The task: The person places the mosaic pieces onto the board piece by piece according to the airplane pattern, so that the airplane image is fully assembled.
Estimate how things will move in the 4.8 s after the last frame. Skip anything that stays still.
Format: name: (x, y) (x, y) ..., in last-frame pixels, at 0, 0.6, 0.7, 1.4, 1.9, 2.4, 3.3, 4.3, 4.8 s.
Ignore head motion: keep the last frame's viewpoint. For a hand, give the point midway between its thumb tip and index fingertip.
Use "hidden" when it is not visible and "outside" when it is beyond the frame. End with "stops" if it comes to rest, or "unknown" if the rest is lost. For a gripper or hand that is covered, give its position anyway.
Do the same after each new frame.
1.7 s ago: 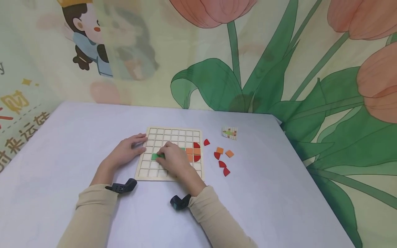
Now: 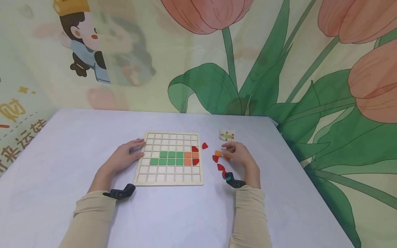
red quarter-circle tile: (205, 146) (205, 146) (205, 146) (205, 146) (204, 146) (188, 142) hidden (156, 154) (155, 156)
right hand: (221, 150) (205, 144) (203, 145) (202, 147) (201, 146) (185, 144) (157, 154) stops

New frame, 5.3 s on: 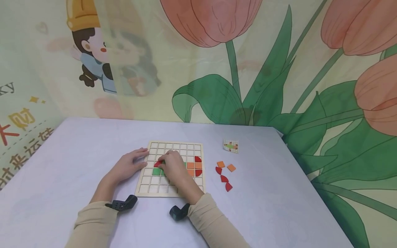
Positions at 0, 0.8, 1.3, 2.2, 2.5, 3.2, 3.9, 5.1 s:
red quarter-circle tile: (219, 170) (219, 170) (219, 170) (219, 170) (219, 170) (219, 170) (217, 169) (208, 162)
right hand: (156, 164) (156, 164) (156, 165) (158, 164) (157, 165) (173, 160) (214, 171) (204, 165)

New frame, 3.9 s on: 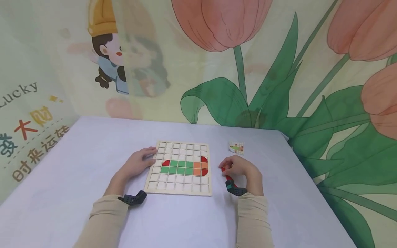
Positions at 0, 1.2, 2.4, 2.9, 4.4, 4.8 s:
red quarter-circle tile: (223, 169) (214, 162) (178, 162) (171, 164) (156, 168) (156, 169)
right hand: (220, 171) (210, 165) (172, 164) (167, 165) (153, 171) (152, 168)

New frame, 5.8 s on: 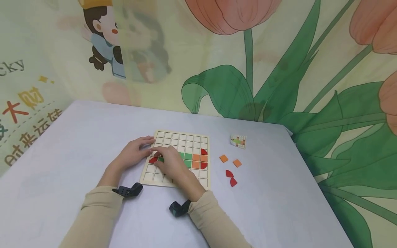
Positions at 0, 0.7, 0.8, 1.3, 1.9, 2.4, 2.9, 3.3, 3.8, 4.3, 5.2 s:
orange square tile: (224, 158) (224, 158) (224, 158) (224, 158) (224, 158) (224, 158) (224, 158) (224, 158) (225, 158) (222, 153) (219, 151)
right hand: (150, 156) (152, 158) (153, 160) (163, 153) (164, 153) (166, 148) (191, 139) (222, 143) (220, 159) (218, 155) (218, 153)

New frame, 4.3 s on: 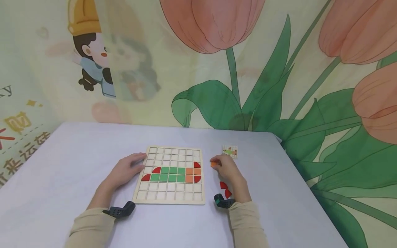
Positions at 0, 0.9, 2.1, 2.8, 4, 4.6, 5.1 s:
orange square tile: (213, 164) (212, 162) (181, 159) (175, 162) stops
right hand: (210, 165) (211, 163) (179, 160) (173, 162) stops

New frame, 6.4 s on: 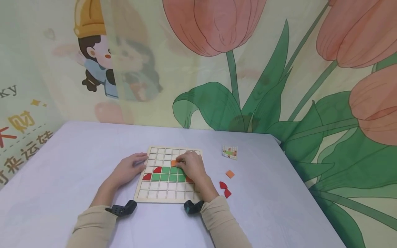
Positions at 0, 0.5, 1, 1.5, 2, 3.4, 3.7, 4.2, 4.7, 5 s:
red quarter-circle tile: (223, 185) (223, 185) (223, 185) (223, 185) (218, 180) (209, 165) (208, 164) (201, 158) (190, 156) (187, 155)
right hand: (174, 162) (175, 161) (203, 158) (217, 180) (214, 177) (206, 168) (206, 163) (200, 158) (188, 157) (185, 156)

